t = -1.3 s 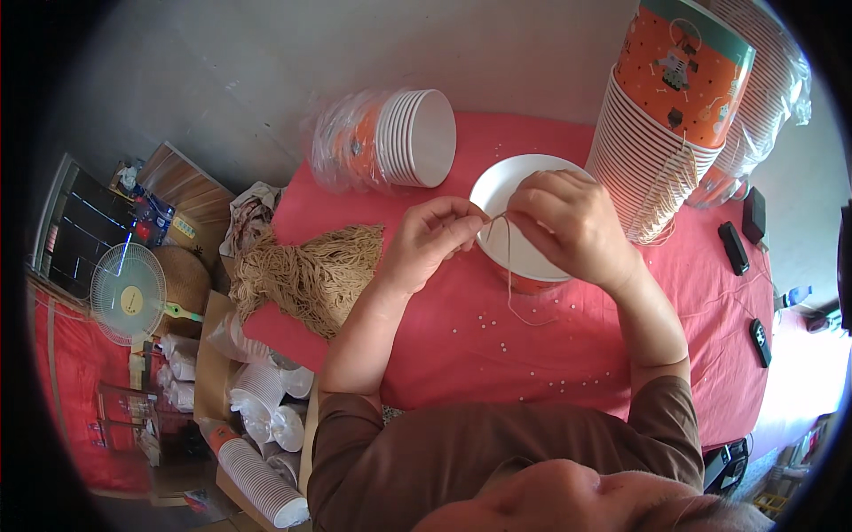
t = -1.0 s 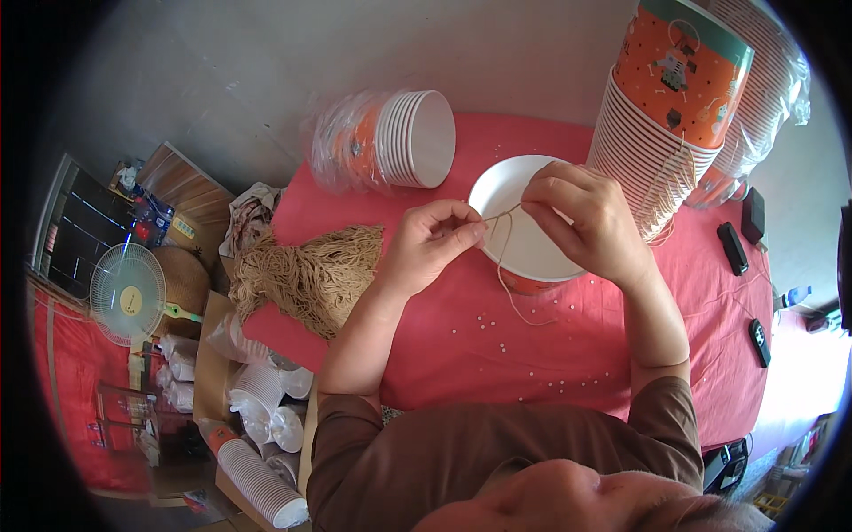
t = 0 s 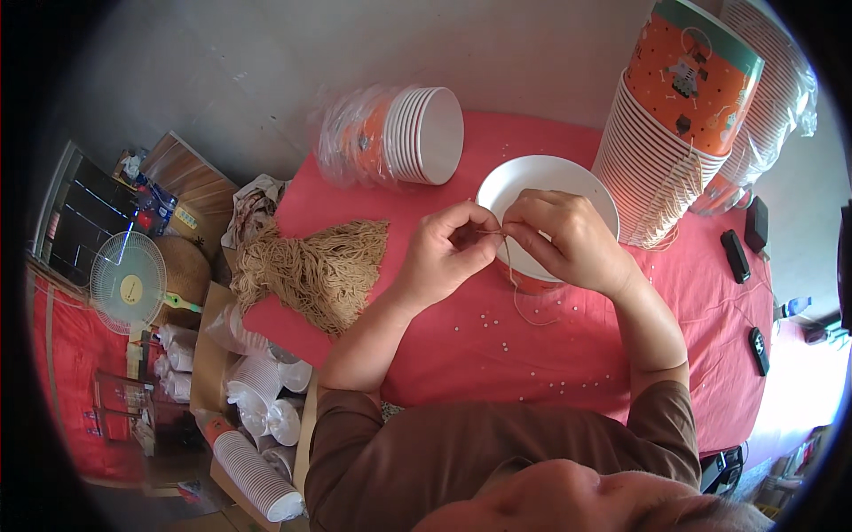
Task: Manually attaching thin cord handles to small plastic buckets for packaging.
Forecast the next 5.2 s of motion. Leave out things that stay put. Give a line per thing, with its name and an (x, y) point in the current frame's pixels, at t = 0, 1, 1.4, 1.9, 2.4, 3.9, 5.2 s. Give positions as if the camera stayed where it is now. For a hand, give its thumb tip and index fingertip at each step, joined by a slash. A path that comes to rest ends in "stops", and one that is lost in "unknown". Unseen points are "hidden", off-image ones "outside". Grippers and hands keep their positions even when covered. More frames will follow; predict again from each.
thin tan cord: (509, 258) (512, 277) (522, 270) (524, 265) (530, 277) (533, 219) (590, 184)
orange bucket with white interior: (546, 226) (546, 226) (546, 226) (546, 226) (546, 226) (546, 230) (546, 207)
left hand: (497, 240)/(497, 234) (485, 227)/(489, 224) (480, 225)/(487, 224) (489, 231)/(493, 222) (492, 229)/(492, 217) (490, 243)/(488, 233) (492, 225)/(486, 212)
right hand: (514, 232)/(518, 226) (499, 247)/(512, 227) (508, 237)/(507, 224) (513, 232)/(512, 218) (522, 238)/(527, 230) (559, 232)/(557, 214) (643, 190)/(637, 178)

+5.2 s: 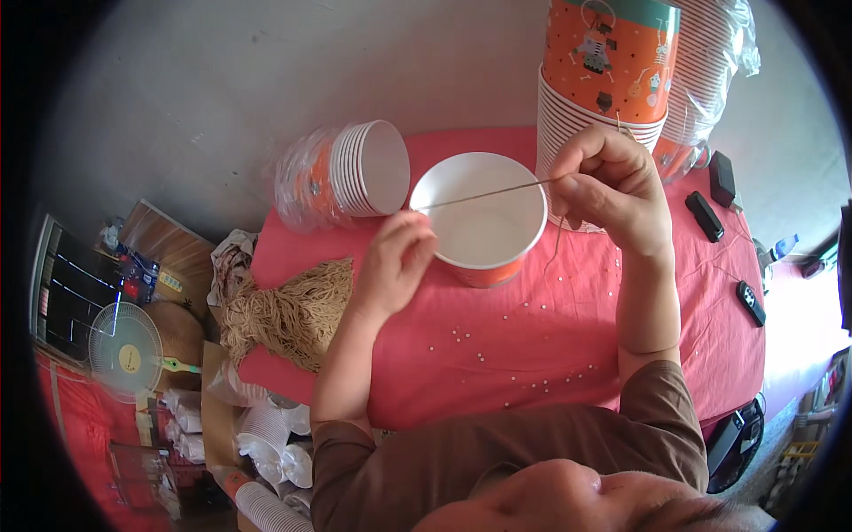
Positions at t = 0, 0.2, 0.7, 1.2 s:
thin tan cord: (519, 186) (522, 173) (486, 195) (501, 172)
orange bucket with white interior: (479, 218) (463, 202) stops
left hand: (440, 244)/(433, 233) (403, 193)/(397, 184) (472, 253)/(491, 232) (475, 263)/(492, 267)
right hand: (562, 181)/(553, 170) (575, 181)/(560, 170) (519, 191)/(503, 183) (527, 166)/(514, 159)

